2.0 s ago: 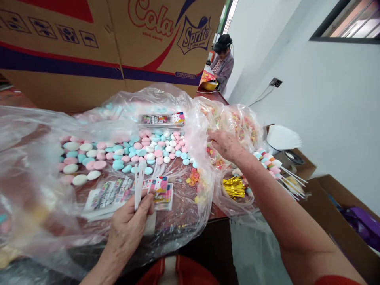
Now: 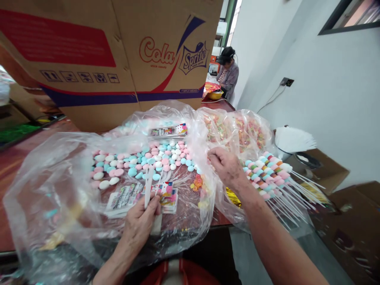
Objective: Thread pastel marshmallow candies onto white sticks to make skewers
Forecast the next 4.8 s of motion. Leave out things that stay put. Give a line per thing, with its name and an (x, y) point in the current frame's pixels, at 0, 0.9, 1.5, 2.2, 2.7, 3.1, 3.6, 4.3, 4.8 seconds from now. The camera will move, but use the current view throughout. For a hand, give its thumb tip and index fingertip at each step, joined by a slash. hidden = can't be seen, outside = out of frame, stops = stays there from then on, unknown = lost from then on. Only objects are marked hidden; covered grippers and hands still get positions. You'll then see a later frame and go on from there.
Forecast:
bunch of white sticks: (148, 188) (137, 188) (112, 198) (137, 180) (149, 183) (147, 183) (145, 183) (149, 185) (157, 189)
white skewer stick: hidden (152, 179) (134, 184) (151, 185) (164, 186) (163, 186) (162, 185) (163, 187) (167, 190)
left hand: (160, 196)/(158, 211) (149, 195)/(152, 214) (131, 201)/(143, 204) (150, 190)/(154, 192) (162, 195)/(163, 197) (161, 195)/(162, 198) (159, 194)/(160, 197) (162, 196)/(162, 198) (162, 202)/(165, 203)
right hand: (212, 156)/(207, 159) (161, 170)/(158, 169) (124, 178)/(122, 180) (173, 167)/(170, 168) (191, 186)/(188, 186) (184, 180)/(180, 178) (185, 184)/(184, 186) (188, 185)/(185, 185) (188, 182)/(185, 181)

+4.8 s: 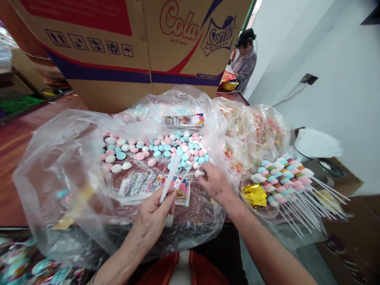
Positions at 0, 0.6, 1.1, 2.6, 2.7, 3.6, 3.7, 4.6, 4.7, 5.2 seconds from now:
bunch of white sticks: (170, 179) (179, 184) (178, 183) (171, 176) (171, 175) (170, 177) (170, 177) (166, 180) stops
pink marshmallow: hidden (200, 169) (196, 168) (180, 181) (180, 180) (179, 182) (179, 182) (177, 184) stops
white marshmallow: (199, 173) (203, 164) (199, 164) (182, 175) (182, 174) (182, 177) (182, 177) (180, 178) stops
right hand: (200, 175)/(197, 174) (204, 166)/(205, 164) (199, 168)/(198, 163) (221, 200)/(216, 200) (220, 200)/(215, 202) (222, 183)/(216, 179) (215, 181)/(209, 174) (206, 184)/(202, 186) (202, 182)/(200, 185) (200, 187)/(196, 187)

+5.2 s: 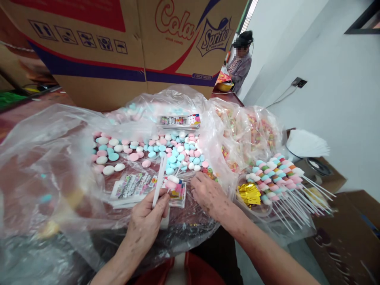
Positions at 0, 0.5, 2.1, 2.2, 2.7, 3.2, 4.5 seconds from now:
bunch of white sticks: (160, 181) (180, 187) (158, 183) (158, 183) (156, 183) (155, 183) (164, 185)
white skewer stick: (171, 186) (185, 189) (171, 186) (171, 187) (170, 186) (169, 186) (174, 187)
pink marshmallow: (170, 185) (183, 192) (170, 186) (171, 187) (170, 186) (169, 186) (172, 188)
white marshmallow: (173, 180) (187, 187) (173, 181) (173, 181) (173, 181) (172, 180) (175, 184)
blue marshmallow: hidden hidden hidden hidden hidden (188, 171) (194, 167)
left hand: (167, 195)/(168, 193) (179, 198)/(182, 202) (166, 196)/(168, 194) (166, 196)/(168, 194) (166, 196)/(167, 195) (164, 196)/(165, 194) (167, 199)/(169, 199)
right hand: (196, 188)/(191, 188) (200, 174)/(199, 170) (197, 167)/(192, 166) (195, 169)/(191, 168) (193, 172)/(184, 168) (192, 172)/(185, 168) (193, 171)/(190, 167)

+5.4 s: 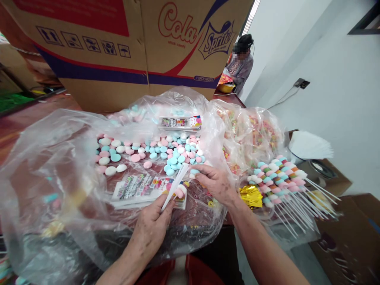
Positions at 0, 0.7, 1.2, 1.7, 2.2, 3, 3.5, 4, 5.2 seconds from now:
bunch of white sticks: (175, 187) (174, 188) (175, 189) (166, 184) (167, 185) (170, 187) (179, 188) (181, 189) (164, 186)
blue marshmallow: (195, 172) (193, 170) (185, 182) (181, 177) (181, 179) (186, 177) (192, 181) (194, 182) (182, 177)
orange gummy ring: hidden hidden hidden hidden hidden hidden (200, 172) (199, 175) (185, 172)
left hand: (175, 201)/(177, 195) (178, 202)/(178, 209) (179, 203)/(179, 211) (173, 200)/(173, 211) (173, 201)/(175, 205) (175, 202)/(177, 206) (180, 203)/(182, 207) (181, 204)/(183, 208) (173, 201)/(175, 212)
right hand: (196, 176)/(189, 168) (196, 176)/(189, 165) (190, 188)/(182, 174) (205, 173)/(199, 168) (199, 185)/(196, 186) (202, 186)/(199, 187) (202, 172)/(202, 169) (202, 178)/(199, 174) (209, 168)/(204, 166)

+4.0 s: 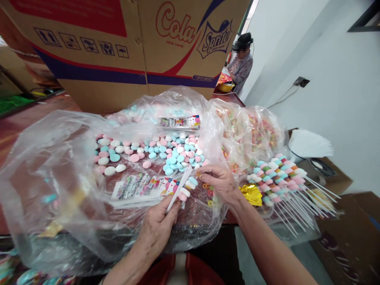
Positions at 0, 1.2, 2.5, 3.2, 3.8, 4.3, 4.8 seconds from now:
bunch of white sticks: (179, 188) (163, 185) (164, 185) (164, 184) (164, 184) (172, 186) (175, 186)
white skewer stick: (186, 192) (178, 185) (179, 184) (179, 185) (178, 185) (184, 185) (186, 184)
pink marshmallow: (182, 196) (173, 194) (175, 194) (174, 194) (174, 193) (178, 195) (179, 195)
white marshmallow: (185, 192) (176, 189) (177, 188) (177, 188) (177, 189) (181, 190) (181, 190)
blue marshmallow: (193, 181) (181, 177) (182, 176) (182, 176) (182, 176) (188, 178) (188, 178)
orange gummy ring: (198, 174) (184, 171) (185, 170) (185, 170) (186, 171) (191, 174) (191, 173)
left hand: (180, 203)/(182, 207) (172, 200)/(174, 211) (171, 201)/(174, 209) (172, 201)/(174, 208) (173, 201)/(176, 201) (177, 202)/(179, 208) (178, 202)/(180, 207)
right hand: (200, 177)/(197, 173) (208, 167)/(203, 165) (197, 169)/(193, 167) (199, 171)/(193, 169) (197, 173)/(193, 172) (199, 165)/(196, 160) (196, 167)/(191, 161)

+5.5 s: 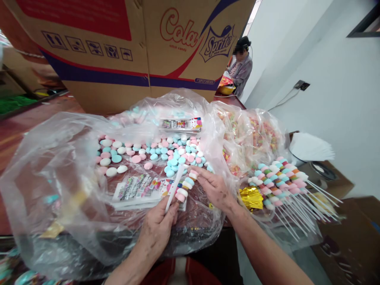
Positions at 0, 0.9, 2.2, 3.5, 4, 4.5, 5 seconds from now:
bunch of white sticks: (175, 188) (171, 187) (171, 169) (163, 183) (164, 183) (167, 182) (168, 182)
white skewer stick: (186, 187) (187, 184) (290, 167) hidden hidden hidden hidden
left hand: (179, 203)/(179, 214) (180, 201)/(178, 212) (181, 187)/(179, 193) (172, 198)/(171, 212) (173, 199)/(173, 212) (174, 199)/(174, 214) (175, 200)/(174, 215)
right hand: (196, 176)/(188, 166) (198, 180)/(199, 156) (285, 163)/(289, 155) (200, 173)/(197, 168) (205, 177)/(199, 176) (200, 172)/(197, 172) (196, 177)/(192, 178)

